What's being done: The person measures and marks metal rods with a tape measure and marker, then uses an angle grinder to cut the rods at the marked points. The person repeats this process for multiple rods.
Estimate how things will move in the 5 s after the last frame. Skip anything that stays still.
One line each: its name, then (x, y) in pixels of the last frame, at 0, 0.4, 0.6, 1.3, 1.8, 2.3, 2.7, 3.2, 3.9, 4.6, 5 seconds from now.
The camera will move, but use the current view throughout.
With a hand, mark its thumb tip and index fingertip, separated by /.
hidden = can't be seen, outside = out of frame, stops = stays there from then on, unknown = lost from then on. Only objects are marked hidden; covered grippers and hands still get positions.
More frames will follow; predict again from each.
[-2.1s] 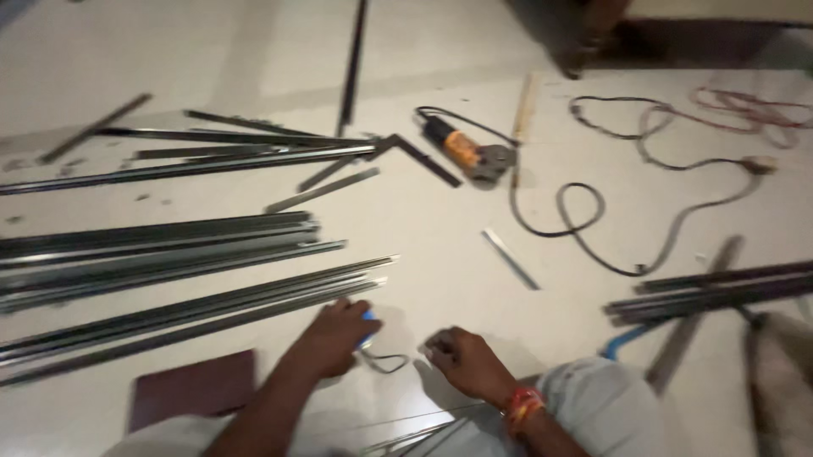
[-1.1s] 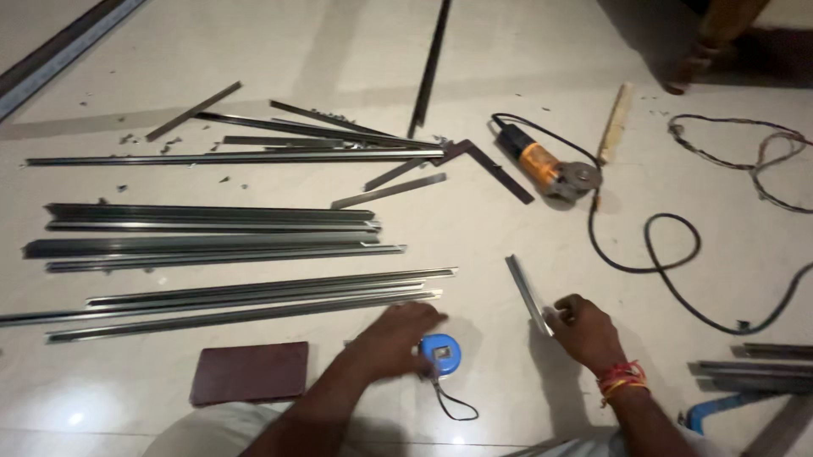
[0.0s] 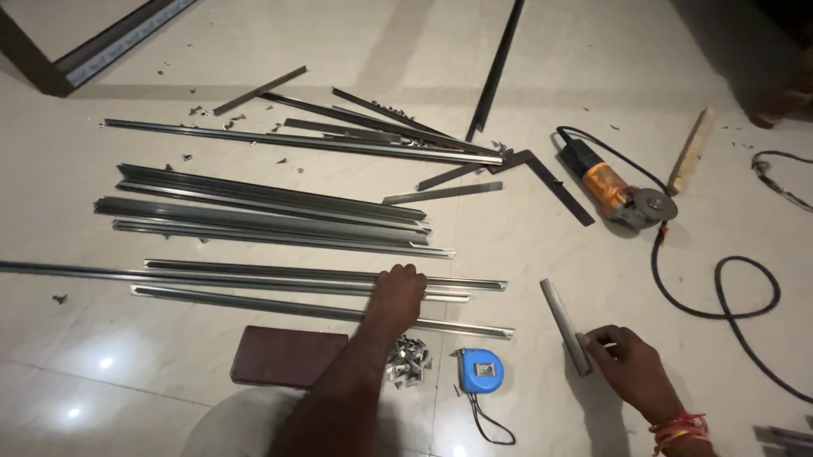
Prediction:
long metal rod: (235, 282) (251, 278) (241, 312) (228, 361) (222, 329) (254, 329) (267, 326) (274, 320) (260, 293) (263, 315) (299, 349)
metal channel rod: (320, 311) (320, 311) (320, 311) (320, 311) (320, 311) (320, 311) (320, 311) (320, 311) (320, 312) (357, 282) (442, 243)
pen with green tip: (610, 344) hidden hidden hidden (551, 337) (548, 344) (543, 340) (541, 338) (525, 322) (596, 326) (690, 318)
left hand: (418, 293)/(421, 292) (438, 273)/(429, 275) (451, 302)/(427, 294) (443, 351)/(430, 328) (448, 334)/(435, 321) (443, 347)/(433, 328) (440, 344)/(431, 328) (441, 341)/(428, 331) (432, 306)/(426, 292) (442, 334)/(437, 314) (478, 370)/(474, 351)
right hand: (586, 340)/(593, 339) (579, 331)/(574, 330) (552, 345)/(541, 344) outside/(476, 456) (522, 340)/(511, 338) (503, 348)/(502, 332) (502, 349)/(499, 337) (500, 346)/(494, 335) (511, 331)/(511, 320) (583, 290)/(582, 289) (665, 300)/(663, 300)

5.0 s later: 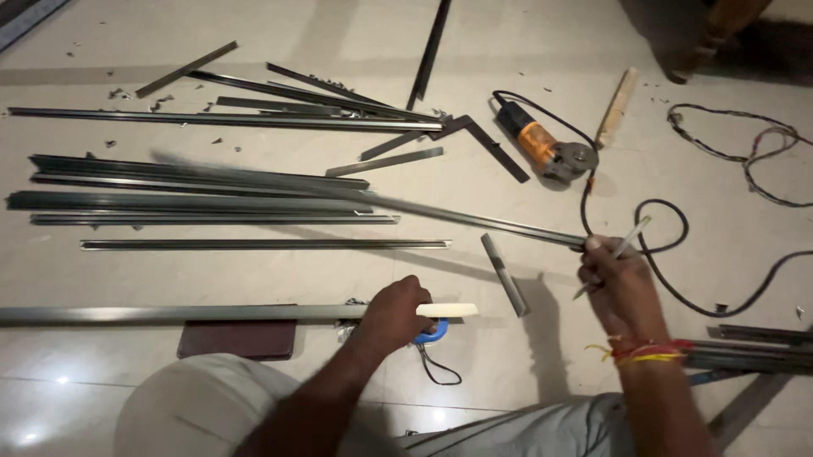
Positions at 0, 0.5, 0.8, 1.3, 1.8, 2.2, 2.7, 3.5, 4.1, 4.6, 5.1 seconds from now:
long metal rod: (238, 312) (230, 323) (220, 323) (233, 323) (233, 317) (236, 315) (238, 317) (240, 320) (240, 320) (240, 321) (228, 319)
metal channel rod: (371, 199) (295, 239) (227, 304) (238, 291) (234, 307) (235, 303) (245, 313) (247, 310) (245, 312) (247, 311) (252, 311)
pen with green tip: (614, 256) (550, 287) (511, 299) (517, 312) (492, 318) (490, 325) (491, 326) (485, 308) (485, 306) (486, 305) (467, 311)
left hand: (433, 328)/(428, 311) (433, 322)/(424, 318) (433, 309)/(432, 279) (406, 306)/(414, 284) (405, 319)/(407, 310) (397, 317)/(396, 317) (397, 321)/(399, 319) (393, 323)/(396, 324) (397, 324)/(397, 325) stops
right hand: (592, 244)/(591, 244) (526, 280)/(526, 280) (487, 290)/(487, 291) (492, 297)/(485, 298) (474, 309)/(466, 327) (473, 305)/(471, 323) (473, 309)/(468, 324) (465, 324)/(464, 310) stops

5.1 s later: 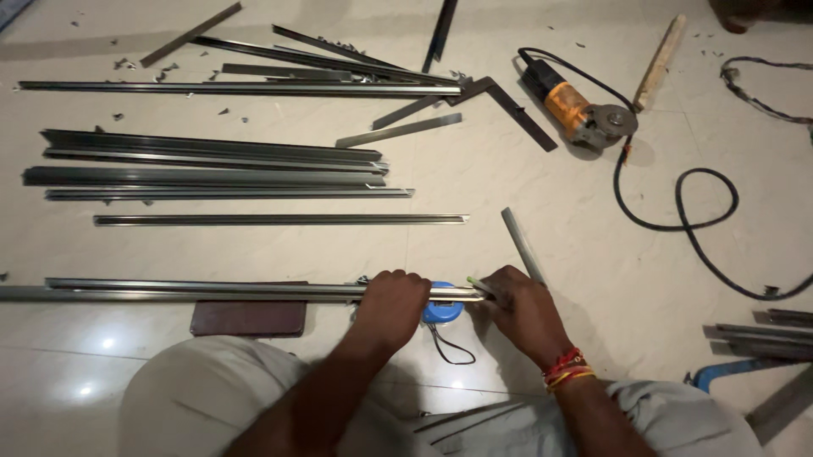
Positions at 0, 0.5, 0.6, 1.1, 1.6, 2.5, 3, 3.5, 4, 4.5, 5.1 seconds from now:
long metal rod: (241, 296) (200, 291) (198, 291) (210, 290) (238, 295) (255, 264) stops
metal channel rod: (264, 288) (284, 287) (286, 286) (279, 287) (264, 291) (255, 259) stops
pen with green tip: (485, 289) (491, 286) (491, 285) (491, 285) (486, 287) (473, 293) (531, 271) (517, 280) stops
left hand: (415, 301)/(416, 301) (379, 292)/(380, 296) (378, 291)/(382, 294) (377, 292)/(380, 290) (443, 304)/(438, 292) (425, 268)/(425, 262) (429, 271)/(429, 263) stops
right hand: (481, 303)/(481, 288) (483, 297)/(491, 287) (485, 296)/(490, 284) (486, 299)/(487, 284) (482, 300)/(483, 285) (458, 297)/(441, 303) (511, 259)/(507, 258) (495, 268)/(493, 258) stops

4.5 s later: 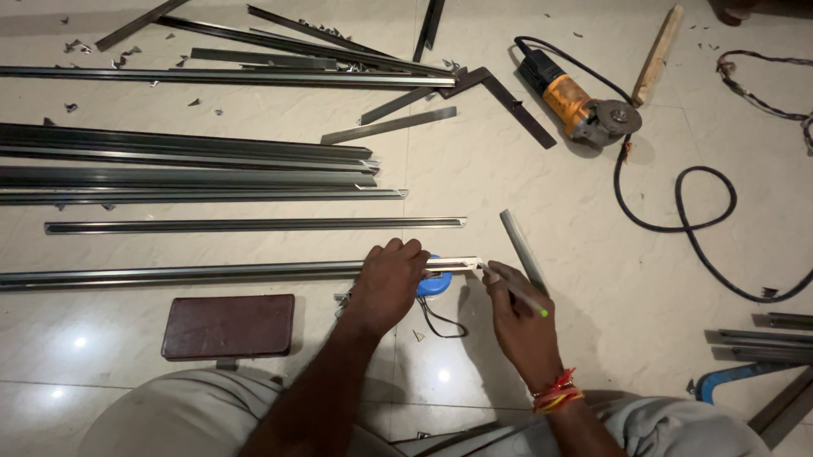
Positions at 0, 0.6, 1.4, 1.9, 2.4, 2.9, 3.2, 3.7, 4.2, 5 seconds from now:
long metal rod: (240, 275) (239, 277) (239, 276) (238, 275) (238, 275) (238, 277) (239, 277) (258, 278) stops
metal channel rod: (236, 269) (235, 270) (236, 269) (235, 270) (235, 270) (235, 271) (238, 271) (226, 226) (232, 216) (217, 216)
pen with green tip: (514, 289) (511, 289) (507, 298) (507, 298) (506, 292) (507, 296) (500, 311) (472, 323) (472, 314) (472, 314)
left hand: (424, 276)/(425, 265) (426, 276)/(425, 264) (424, 277)/(424, 264) (425, 275)/(424, 265) (425, 277)/(424, 266) (425, 277)/(423, 265) (426, 273)/(428, 262) (387, 237)/(389, 224) (382, 226)/(376, 189) (404, 213)/(385, 173)
right hand: (494, 278)/(489, 266) (491, 278)/(489, 265) (487, 285)/(484, 272) (487, 285)/(485, 270) (487, 277)/(486, 264) (483, 289)/(479, 279) (483, 307)/(487, 337) (469, 318)/(486, 352) (490, 298)/(502, 333) (549, 110)/(573, 74)

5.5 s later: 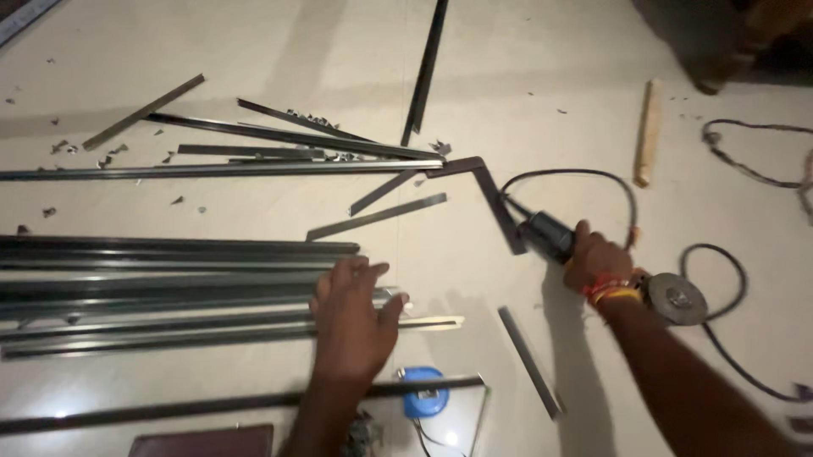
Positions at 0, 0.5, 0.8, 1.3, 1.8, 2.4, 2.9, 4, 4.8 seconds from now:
long metal rod: (241, 405) (241, 405) (241, 405) (241, 405) (241, 405) (241, 405) (206, 406) (216, 410) (229, 401)
orange angle grinder: (603, 267) (753, 409) outside outside outside outside outside outside outside
left hand: (401, 302)/(384, 265) (651, 445)/(666, 366) outside/(751, 352) outside outside outside (438, 366)/(429, 349) (430, 383)/(436, 359) (445, 374)/(440, 362)
right hand: (576, 261)/(584, 239) (674, 388)/(664, 358) outside/(759, 362) outside/(699, 430) (620, 424)/(584, 421) (571, 423)/(552, 426) (561, 431)/(547, 431) (541, 448)/(539, 440) (528, 453)/(527, 443)

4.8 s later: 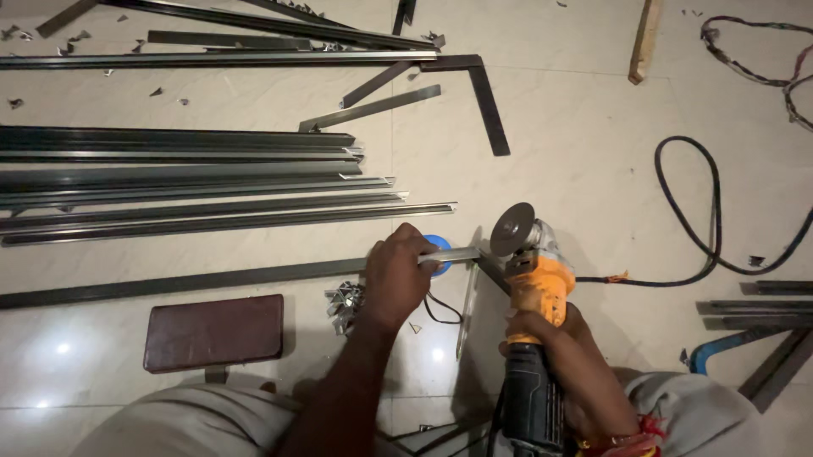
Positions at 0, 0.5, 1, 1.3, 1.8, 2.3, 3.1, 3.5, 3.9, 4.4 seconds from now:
long metal rod: (240, 277) (247, 278) stops
orange angle grinder: (537, 314) (540, 319) (532, 329) (528, 329) stops
right hand: (515, 317)/(514, 313) (519, 322)/(522, 319) (510, 331)/(511, 329) (505, 333)/(505, 332) (501, 332)/(503, 330) (503, 336)/(502, 332) (509, 329)/(508, 328) (503, 329)/(505, 328) stops

